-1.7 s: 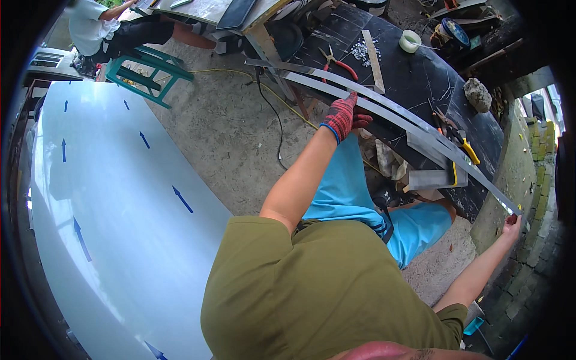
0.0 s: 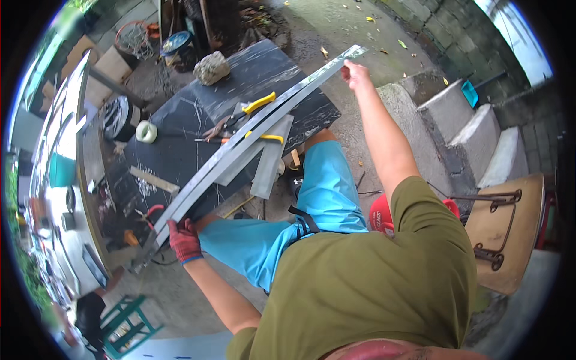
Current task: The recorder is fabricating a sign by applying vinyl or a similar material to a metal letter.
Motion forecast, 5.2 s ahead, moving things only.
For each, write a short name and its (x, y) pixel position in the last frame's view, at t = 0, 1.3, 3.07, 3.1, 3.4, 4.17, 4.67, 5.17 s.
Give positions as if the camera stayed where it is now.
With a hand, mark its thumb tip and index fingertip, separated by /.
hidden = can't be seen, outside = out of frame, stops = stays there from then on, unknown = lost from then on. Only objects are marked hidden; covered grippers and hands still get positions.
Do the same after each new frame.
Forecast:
long silver metal strip: (250, 139) (236, 150) (231, 153) (231, 153) (232, 159) (233, 155) (235, 160) (258, 130)
left hand: (169, 221)/(176, 217) (176, 228)/(175, 224) (148, 236)/(155, 236) (146, 236)/(154, 237) (147, 237)/(156, 238) (146, 237)/(154, 237) (146, 248)/(149, 243) (145, 252)/(147, 247)
right hand: (342, 59)/(343, 61) (327, 62)/(327, 62) (368, 26)/(368, 29) (369, 26)/(368, 29) (368, 30)/(368, 32) (371, 35)/(370, 37) (361, 43)/(361, 42) (348, 47)/(353, 46)

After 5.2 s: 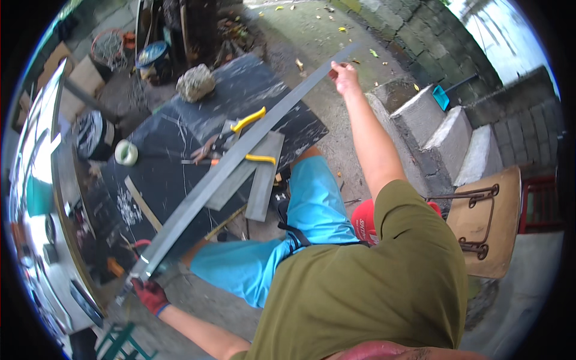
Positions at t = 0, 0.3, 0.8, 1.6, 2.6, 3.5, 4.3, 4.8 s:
long silver metal strip: (241, 150) (238, 150) (247, 138) (227, 163) (203, 180) stops
left hand: (131, 284)/(132, 278) (127, 285)/(131, 280) (123, 282)/(129, 279) (146, 283)/(137, 277) (127, 281)/(133, 278) (128, 285)/(127, 279) stops
right hand: (327, 61)/(331, 60) (332, 56)/(337, 55) (336, 56)/(339, 54) (329, 66)/(331, 62) (349, 39)/(348, 41) (347, 42)/(345, 44) stops

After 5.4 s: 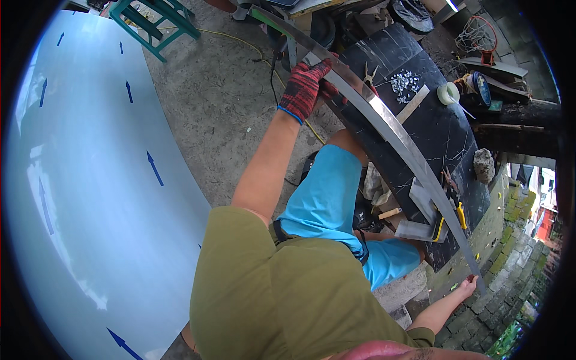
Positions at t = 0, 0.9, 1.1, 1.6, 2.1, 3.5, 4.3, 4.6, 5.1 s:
long silver metal strip: (409, 160) (409, 162) (408, 162) (408, 162) (411, 160) (415, 185) (401, 180) (403, 183) (384, 184)
left hand: (329, 61)/(334, 63) (329, 61)/(330, 65) (327, 61)/(329, 64) (326, 61)/(328, 65) (323, 63)/(327, 65) (290, 41)/(298, 47) (311, 63)/(319, 66) (296, 65)/(303, 65) (337, 131)/(340, 126)
right hand: (479, 275)/(477, 274) (479, 276)/(477, 275) (478, 274)/(477, 273) (479, 275)/(477, 274) (477, 273)/(476, 271) (461, 258)/(460, 260) (471, 269)/(468, 268) (470, 281)/(468, 279) (451, 279)/(448, 277)

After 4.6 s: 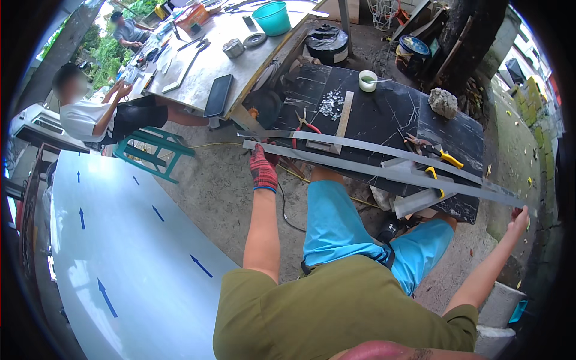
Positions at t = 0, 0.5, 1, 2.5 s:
long silver metal strip: (387, 175) (376, 187) (356, 168) (312, 75)
left hand: (257, 144)/(263, 141) (309, 172)/(311, 166) (296, 155)/(296, 142) (228, 67)/(231, 66)
right hand: (524, 204)/(521, 205) (504, 220)/(501, 220) (489, 213)/(485, 211) (343, 90)/(338, 88)

